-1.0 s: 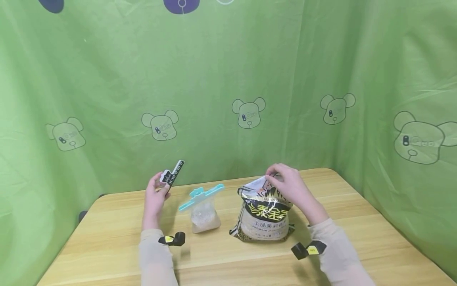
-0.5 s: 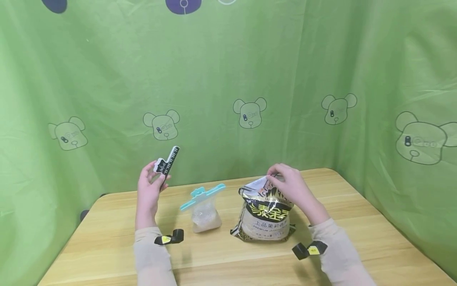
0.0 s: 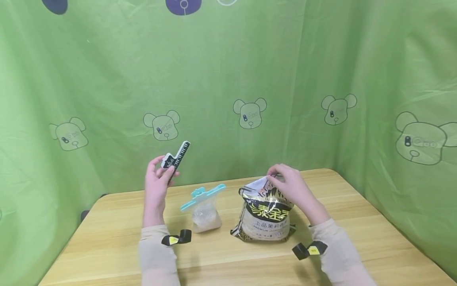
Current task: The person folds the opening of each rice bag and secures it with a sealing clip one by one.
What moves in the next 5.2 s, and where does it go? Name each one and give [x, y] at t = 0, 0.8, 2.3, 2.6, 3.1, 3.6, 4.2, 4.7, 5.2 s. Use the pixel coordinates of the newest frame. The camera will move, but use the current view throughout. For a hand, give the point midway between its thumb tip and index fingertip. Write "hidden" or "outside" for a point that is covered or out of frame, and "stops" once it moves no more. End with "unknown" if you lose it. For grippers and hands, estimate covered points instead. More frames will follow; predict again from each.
black and white sealing clip: [176, 159] [209, 162] [237, 177] [239, 181] [240, 182] [241, 183] stops
left hand: [181, 162] [214, 158] [244, 174] [247, 178] [247, 180] [248, 180] [252, 182] [250, 182] [249, 185]

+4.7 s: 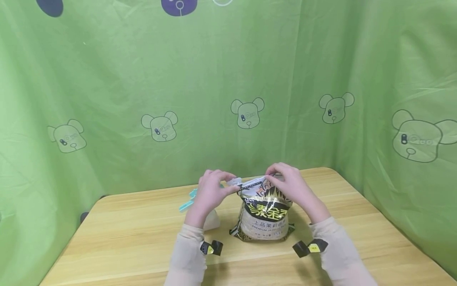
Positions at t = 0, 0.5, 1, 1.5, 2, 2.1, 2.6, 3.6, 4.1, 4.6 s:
black and white sealing clip: [243, 185] [241, 186] [241, 188] [241, 188] [244, 187] [246, 186] [250, 184] [250, 184] [253, 182] [257, 181]
left hand: [249, 182] [247, 185] [247, 186] [247, 187] [251, 185] [252, 185] [256, 184] [256, 183] [259, 182] [262, 181]
right hand: [277, 175] [283, 172] [284, 172] [284, 172] [284, 172] [284, 172] [284, 172] [291, 171] stops

